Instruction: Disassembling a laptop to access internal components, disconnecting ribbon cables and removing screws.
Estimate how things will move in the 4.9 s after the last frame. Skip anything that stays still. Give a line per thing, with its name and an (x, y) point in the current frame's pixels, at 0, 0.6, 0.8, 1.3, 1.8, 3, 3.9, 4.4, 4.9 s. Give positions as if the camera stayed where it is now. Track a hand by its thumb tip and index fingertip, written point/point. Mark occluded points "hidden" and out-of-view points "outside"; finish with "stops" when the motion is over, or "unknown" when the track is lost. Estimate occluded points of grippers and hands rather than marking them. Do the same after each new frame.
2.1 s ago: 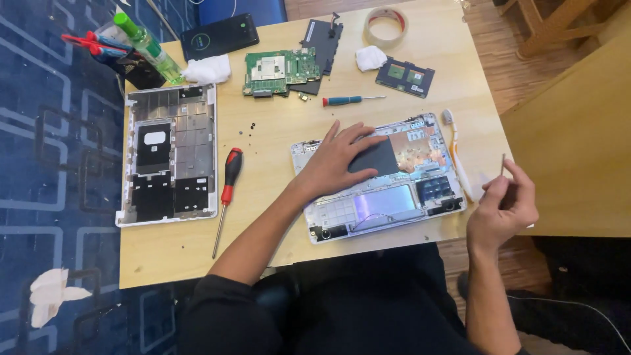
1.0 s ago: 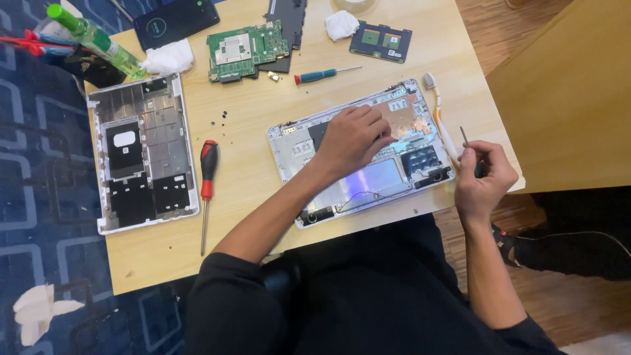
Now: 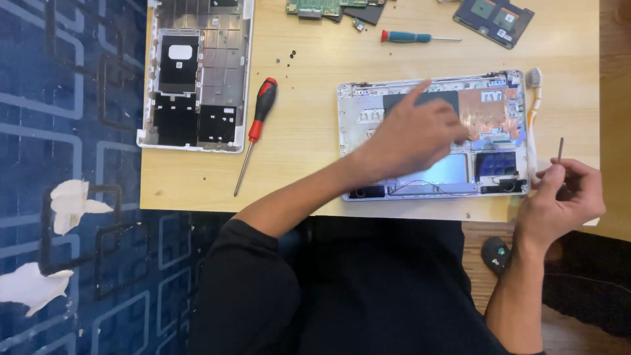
teal precision screwdriver: (558, 170) (408, 184) (366, 142) (363, 133) (355, 117) (542, 142) (543, 137) (543, 131) (552, 125)
left hand: (453, 144)/(462, 138) (350, 83)/(368, 94) (340, 107)/(360, 101) (350, 118)/(365, 108) (349, 116)/(366, 107) (476, 157)/(515, 118) stops
right hand: (560, 168)/(554, 163) (404, 182)/(397, 166) (376, 159)/(368, 142) (382, 162)/(370, 148) (379, 152)/(368, 146) (533, 137)/(532, 132) (536, 131)/(535, 136) (539, 126)/(538, 130) (546, 121)/(542, 131)

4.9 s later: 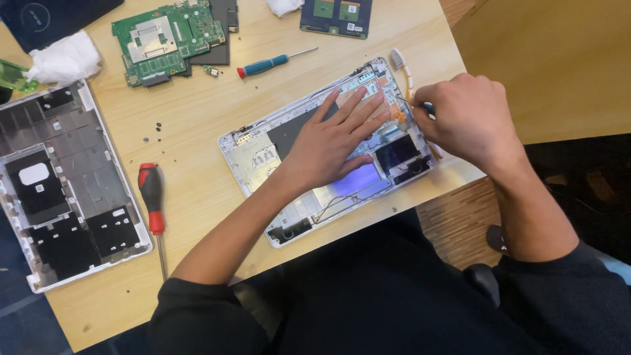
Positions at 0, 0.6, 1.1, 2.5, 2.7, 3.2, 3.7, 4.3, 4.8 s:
teal precision screwdriver: (424, 106) (425, 114) (442, 134) (427, 129) (433, 131) (431, 107) (408, 104) (399, 101) (414, 96)
right hand: (416, 107)/(419, 113) (413, 115)/(409, 107) (434, 133)/(429, 125) (422, 128)/(425, 126) (425, 125)/(423, 120) (422, 106)/(417, 104) (407, 110)/(404, 102) (398, 108)/(413, 96) (408, 105)/(411, 98)

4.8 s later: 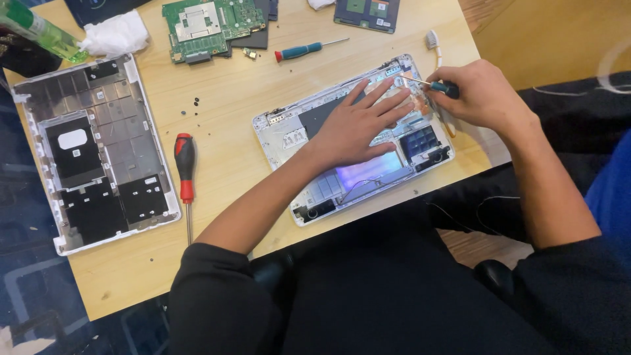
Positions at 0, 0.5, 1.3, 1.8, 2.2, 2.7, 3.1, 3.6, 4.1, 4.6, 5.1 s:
teal precision screwdriver: (436, 86) (420, 89) (389, 35) (391, 43) (397, 40) (400, 43) (399, 46) (398, 42) (435, 36) (449, 117) (450, 127)
open laptop chassis with copper foil: (354, 140) (355, 140) (358, 144) (356, 142) (357, 143) (358, 143) (358, 143) (358, 138) (365, 155) (359, 149) (360, 149)
left hand: (396, 149)/(415, 105) (396, 148)/(414, 105) (377, 123)/(389, 92) (347, 110)/(356, 94) (344, 108)/(355, 95) (345, 108)/(354, 95) (345, 107)/(354, 95) (345, 108)/(353, 92) (340, 113)/(349, 96) (382, 151)/(389, 122) (382, 150)/(387, 123)
right hand: (430, 94)/(432, 88) (425, 96)/(439, 88) (384, 40)/(389, 38) (382, 49)/(383, 40) (387, 41)/(388, 40) (392, 43)/(391, 47) (390, 48)/(390, 51) (388, 46)/(389, 41) (431, 45)/(422, 30) (451, 125)/(446, 117) (452, 133)/(448, 128)

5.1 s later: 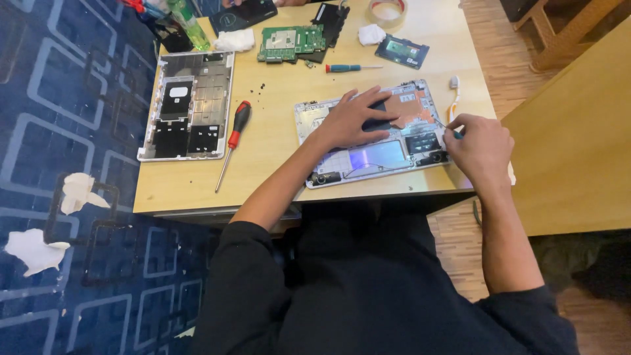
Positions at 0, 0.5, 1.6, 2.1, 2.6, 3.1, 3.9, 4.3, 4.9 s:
teal precision screwdriver: (453, 132) (443, 138) (442, 105) (442, 97) (440, 93) (434, 99) (442, 97) (441, 98) (439, 90)
right hand: (452, 136)/(452, 135) (447, 142)/(448, 145) (437, 103)/(435, 100) (442, 96)/(444, 101) (444, 96)/(444, 102) (440, 98)/(441, 104) (444, 94)/(445, 102) (442, 94)/(446, 100) (444, 89)/(444, 99)

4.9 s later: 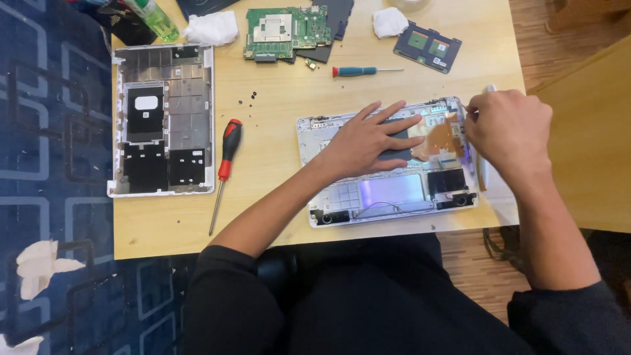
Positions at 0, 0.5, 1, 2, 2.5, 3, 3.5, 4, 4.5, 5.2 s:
teal precision screwdriver: (470, 112) (484, 122) (465, 123) (482, 147) (473, 146) (480, 147) (481, 143) (483, 137) (459, 119) (476, 109)
left hand: (405, 164)/(422, 142) (403, 163)/(421, 140) (401, 162)/(419, 138) (405, 172)/(419, 157) (403, 170)/(417, 154) (403, 171)/(417, 154) (402, 170)/(417, 154) (401, 170)/(417, 154) (403, 170)/(419, 153) (400, 170)/(422, 152)
right hand: (477, 114)/(474, 123) (474, 124)/(472, 119) (471, 126)/(472, 135) (476, 152)/(472, 140) (473, 151)/(470, 146) (473, 149)/(472, 144) (477, 143)/(475, 143) (483, 140)/(475, 132) (460, 130)/(466, 123) (475, 112)/(483, 111)

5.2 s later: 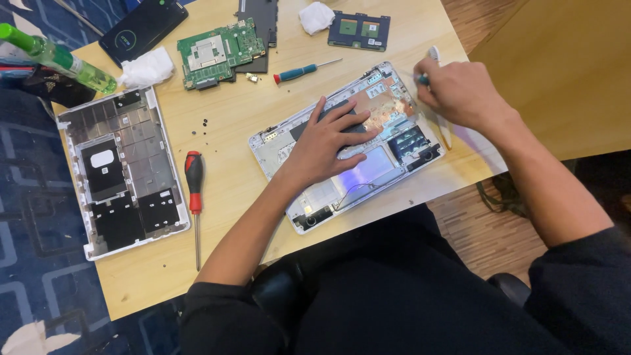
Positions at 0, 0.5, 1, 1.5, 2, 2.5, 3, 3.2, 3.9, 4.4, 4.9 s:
teal precision screwdriver: (421, 79) (504, 102) (454, 158) (438, 144) (439, 143) (429, 136) (420, 129) (429, 141) (437, 147) (443, 147) (461, 147)
open laptop chassis with copper foil: (345, 148) (343, 146) (344, 146) (340, 144) (338, 143) (337, 143) (334, 143) (338, 146) (332, 146) (338, 144) (328, 149)
left hand: (364, 157)/(379, 134) (365, 152)/(378, 131) (372, 154)/(382, 133) (368, 152)/(377, 135) (368, 152)/(379, 135) (369, 151)/(379, 134) (367, 152)/(379, 131) (366, 153)/(378, 132) (357, 158)/(371, 135) (305, 112)/(313, 94) (258, 183)/(265, 167)
right hand: (421, 82)/(429, 78) (483, 96)/(492, 101) (446, 155)/(439, 144) (435, 142)/(437, 144) (431, 140)/(432, 139) (426, 136)/(425, 133) (418, 134)/(420, 134) (419, 141)/(422, 135) (430, 147)/(424, 137) (446, 149)/(438, 133) (458, 152)/(464, 141)

